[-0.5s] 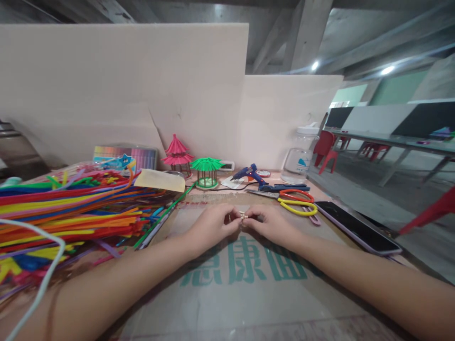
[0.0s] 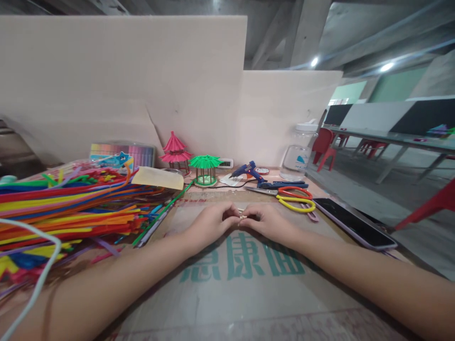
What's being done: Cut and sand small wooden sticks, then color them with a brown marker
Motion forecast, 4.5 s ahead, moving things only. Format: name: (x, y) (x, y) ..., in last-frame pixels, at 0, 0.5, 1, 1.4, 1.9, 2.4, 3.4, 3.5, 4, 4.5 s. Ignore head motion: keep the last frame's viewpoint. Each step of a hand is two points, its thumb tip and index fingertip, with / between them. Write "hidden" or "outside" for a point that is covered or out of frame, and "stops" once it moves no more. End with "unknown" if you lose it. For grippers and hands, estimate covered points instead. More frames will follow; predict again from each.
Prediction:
left hand: (240, 219)/(238, 222) (229, 217)/(231, 220) (235, 217)/(237, 220) (238, 218)/(239, 222) (240, 219)/(237, 223) (234, 214)/(237, 214) (225, 214)/(227, 218) (225, 215)/(227, 219) (239, 216)/(237, 218) (241, 217)/(243, 217)

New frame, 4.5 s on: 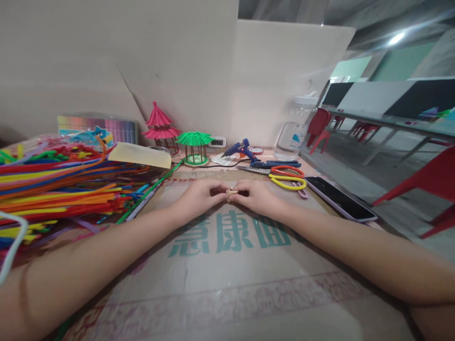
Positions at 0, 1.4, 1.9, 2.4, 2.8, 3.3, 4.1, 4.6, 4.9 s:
left hand: (230, 196)/(232, 196) (231, 194)/(230, 195) (234, 196)/(232, 197) (233, 195)/(234, 196) (234, 194)/(233, 197) (225, 187)/(225, 191) (229, 190)/(230, 192) (231, 192)/(231, 193) (231, 194)/(233, 190)
right hand: (229, 197)/(231, 203) (230, 197)/(230, 203) (228, 198)/(231, 204) (227, 199)/(231, 205) (227, 199)/(231, 205) (236, 191)/(234, 188) (234, 190)/(234, 191) (232, 196)/(229, 201) (229, 197)/(229, 203)

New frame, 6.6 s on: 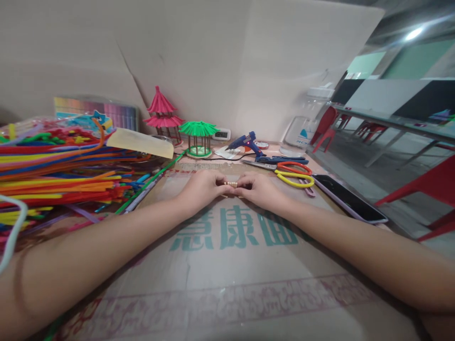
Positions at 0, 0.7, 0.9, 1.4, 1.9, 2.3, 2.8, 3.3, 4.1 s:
left hand: (234, 189)/(227, 194) (231, 188)/(230, 193) (230, 189)/(231, 193) (233, 187)/(229, 195) (232, 186)/(228, 194) (234, 186)/(228, 194) (232, 187)/(227, 194) (232, 185)/(227, 193) (224, 182)/(219, 191)
right hand: (232, 191)/(231, 195) (232, 191)/(232, 195) (231, 191)/(233, 195) (233, 189)/(235, 194) (233, 188)/(238, 195) (233, 189)/(235, 194) (233, 189)/(235, 194) (235, 187)/(238, 194) (242, 178)/(241, 182)

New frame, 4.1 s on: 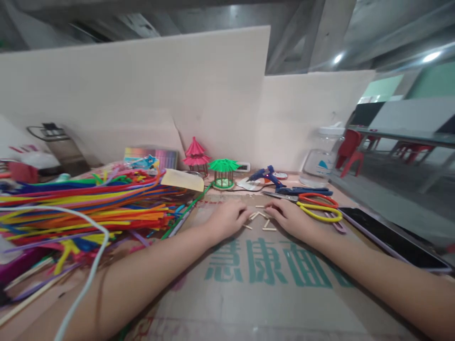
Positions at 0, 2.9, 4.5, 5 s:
clear plastic case of colored markers: (151, 159) (289, 222) (307, 251) (292, 281)
left hand: (249, 212)/(245, 220) (234, 201)/(228, 201) (218, 229)/(211, 223) (211, 241)/(212, 238)
right hand: (266, 208)/(265, 212) (358, 233)/(346, 210) unknown

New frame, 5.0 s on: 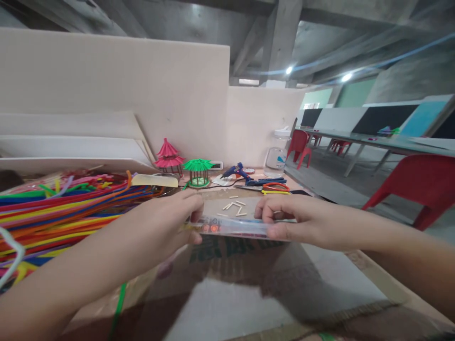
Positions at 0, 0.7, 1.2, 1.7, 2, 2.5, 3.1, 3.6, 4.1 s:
clear plastic case of colored markers: (245, 228) (251, 236) (248, 236) (250, 236) (249, 235) (247, 263) (246, 258) (245, 207) (248, 205)
brown marker: hidden (208, 196) (208, 196) (207, 198) (199, 177) hidden hidden hidden hidden
left hand: (193, 228)/(193, 225) (206, 252)/(208, 246) (205, 194)/(211, 177) (213, 202)/(215, 187) (201, 176)/(206, 168) (188, 170)/(190, 170) (200, 201)/(197, 202) (206, 191)/(209, 171) (201, 188)/(212, 178)
right hand: (264, 228)/(271, 233) (260, 169)/(260, 176) (259, 171)/(259, 176) (259, 171)/(261, 177) (260, 175)/(263, 180) (237, 334)/(223, 280) (240, 304)/(237, 287) (254, 183)/(252, 180) (262, 175)/(256, 178)

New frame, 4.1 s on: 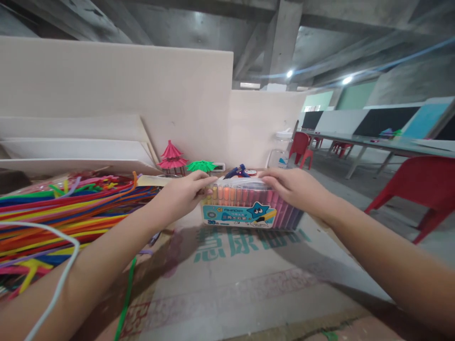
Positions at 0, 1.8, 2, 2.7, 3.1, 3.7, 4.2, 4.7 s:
clear plastic case of colored markers: (252, 206) (143, 115) (26, 154) (109, 178) (124, 175) stops
brown marker: hidden (186, 225) (186, 225) (186, 225) (186, 225) (225, 204) (254, 211) (267, 211)
left hand: (205, 189)/(216, 179) (228, 230)/(227, 235) (227, 235)/(226, 241) unknown
right hand: (266, 176)/(260, 179) (156, 132)/(180, 128) (82, 161)/(95, 149) (133, 179)/(139, 172) (134, 166)/(137, 164) (226, 209)/(220, 202) (243, 200)/(243, 213) (253, 202)/(246, 213)

